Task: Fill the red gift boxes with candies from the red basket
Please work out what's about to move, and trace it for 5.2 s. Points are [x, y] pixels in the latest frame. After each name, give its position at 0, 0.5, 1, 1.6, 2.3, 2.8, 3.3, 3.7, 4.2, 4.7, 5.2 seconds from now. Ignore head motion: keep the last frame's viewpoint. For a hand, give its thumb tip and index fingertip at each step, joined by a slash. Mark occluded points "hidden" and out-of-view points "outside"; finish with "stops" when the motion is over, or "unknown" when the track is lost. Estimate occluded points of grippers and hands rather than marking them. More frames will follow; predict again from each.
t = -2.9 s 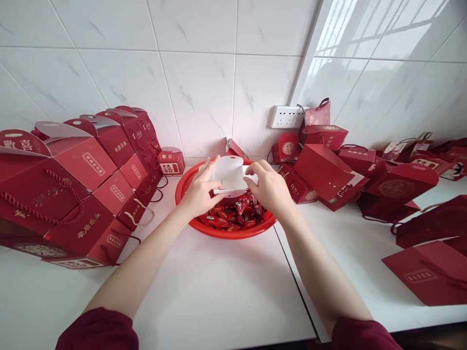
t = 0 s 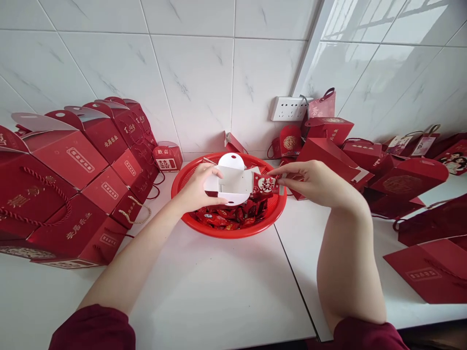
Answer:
small red gift box with gold emblem and white interior: [231, 182] [239, 191] [240, 189] [217, 164] [220, 166] [222, 168] [223, 168] [223, 168] [226, 176] [222, 175] [222, 175]
red candy packet with white print: [266, 184] [236, 190] hidden hidden hidden hidden hidden hidden hidden hidden hidden
small orange-red wrapped candy: hidden hidden hidden hidden hidden hidden hidden hidden [242, 182] [218, 183] [220, 181]
left hand: [227, 203]/[223, 181] [228, 214]/[225, 195] [228, 217]/[228, 200] [215, 173]/[205, 167] [217, 176]/[209, 168] [217, 178]/[209, 168] [219, 179]/[211, 169] [219, 180]/[211, 169] [219, 178]/[212, 159] [227, 188]/[226, 195] [225, 186]/[226, 181]
right hand: [280, 179]/[268, 176] [250, 186]/[239, 189] [239, 199]/[235, 207] [273, 188]/[265, 195] [257, 194]/[247, 201] [251, 212]/[243, 217] [255, 212]/[247, 224] [250, 219]/[252, 223] [250, 185]/[245, 184] [228, 193]/[228, 196] [227, 183]/[224, 184]

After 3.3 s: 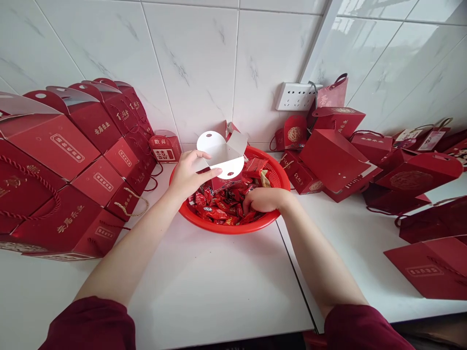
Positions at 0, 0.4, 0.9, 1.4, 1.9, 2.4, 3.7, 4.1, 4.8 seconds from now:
small red gift box with gold emblem and white interior: [223, 159] [223, 160] [227, 169] [223, 168] [223, 168] [223, 168] [224, 166] [225, 166] [220, 157]
small orange-red wrapped candy: hidden hidden [244, 176] [219, 176] [221, 173] [217, 176] hidden hidden hidden
left hand: [219, 171]/[210, 160] [219, 172]/[211, 160] [219, 170]/[212, 150] [228, 181]/[228, 189] [227, 179]/[227, 174] [221, 173]/[221, 178] [220, 170]/[225, 171] [222, 172]/[226, 176] [219, 168]/[224, 168]
right hand: [256, 207]/[247, 218] [250, 214]/[252, 218] [254, 178]/[248, 177] [230, 187]/[230, 190] [229, 176]/[226, 178] [226, 178]/[228, 184] [240, 212]/[232, 214] [238, 222]/[230, 211] [244, 211]/[239, 221]

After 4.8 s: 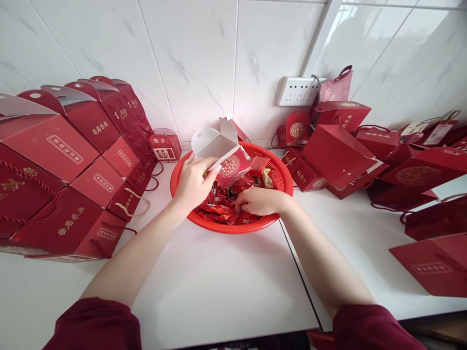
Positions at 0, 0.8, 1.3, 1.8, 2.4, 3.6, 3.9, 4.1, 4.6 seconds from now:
small red gift box with gold emblem and white interior: [221, 156] [203, 139] [208, 142] [223, 150] [213, 146] [234, 178] [234, 178] [234, 178] [234, 190]
red candy packet with white print: hidden hidden [218, 150] [229, 159] hidden hidden [231, 189] [231, 189] [229, 199]
left hand: [220, 167]/[225, 167] [205, 156]/[209, 155] [209, 166]/[219, 162] [218, 178]/[230, 174] [209, 169]/[220, 165] [229, 179]/[223, 186] [230, 178]/[223, 184] [228, 178]/[226, 178] [222, 177]/[229, 175]
right hand: [246, 210]/[242, 221] [237, 194]/[222, 197] unknown

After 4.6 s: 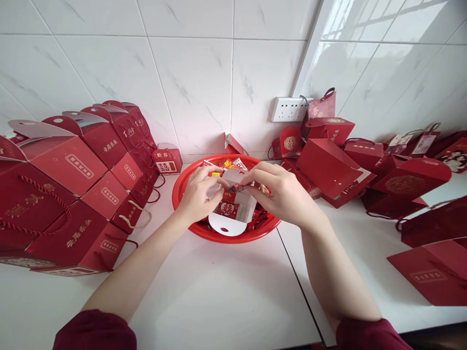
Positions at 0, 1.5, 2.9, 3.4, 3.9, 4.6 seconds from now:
small red gift box with gold emblem and white interior: [232, 201] [232, 193] [234, 200] [231, 203] [232, 197] [242, 197]
left hand: [222, 188]/[228, 187] [222, 184]/[228, 181] [224, 192]/[228, 179] [213, 192]/[225, 188] [228, 198]/[232, 182] [231, 218]/[240, 173]
right hand: [252, 185]/[242, 190] [239, 192]/[234, 203] [244, 202]/[241, 202] [242, 211]/[237, 216] [245, 195]/[234, 196] [256, 181]/[237, 178]

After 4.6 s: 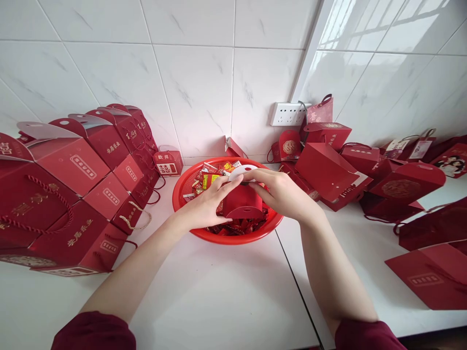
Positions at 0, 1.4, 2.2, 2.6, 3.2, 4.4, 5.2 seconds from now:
small red gift box with gold emblem and white interior: [242, 198] [244, 199] [237, 185] [234, 183] [232, 193] [230, 189] [231, 195]
left hand: [230, 220]/[239, 175] [236, 220]/[239, 185] [228, 200]/[232, 170] [232, 205]/[220, 160] [221, 185]/[215, 170] [209, 175]/[211, 177] [208, 170]/[216, 187]
right hand: [255, 183]/[237, 180] [246, 179]/[242, 180] [243, 191]/[251, 155] [256, 179]/[259, 187] [243, 191]/[238, 192] [256, 186]/[260, 193] [242, 185]/[251, 201]

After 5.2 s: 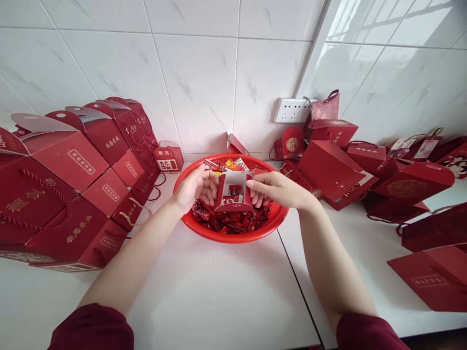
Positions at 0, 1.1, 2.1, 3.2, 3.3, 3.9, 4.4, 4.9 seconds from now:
small red gift box with gold emblem and white interior: [233, 193] [232, 193] [223, 190] [233, 186] [232, 185] [231, 184] [227, 177] [227, 177]
left hand: [210, 166]/[218, 184] [213, 184]/[224, 176] [213, 169]/[226, 173] [225, 187]/[230, 177] [225, 186]/[232, 181] [223, 178]/[231, 179] [233, 198]/[203, 149] [229, 193]/[218, 160]
right hand: [246, 183]/[255, 199] [241, 204]/[231, 199] [240, 168]/[231, 162] [249, 167]/[243, 169] [249, 168]/[242, 171] [246, 170]/[241, 171] [231, 188]/[233, 167] [233, 188]/[233, 176]

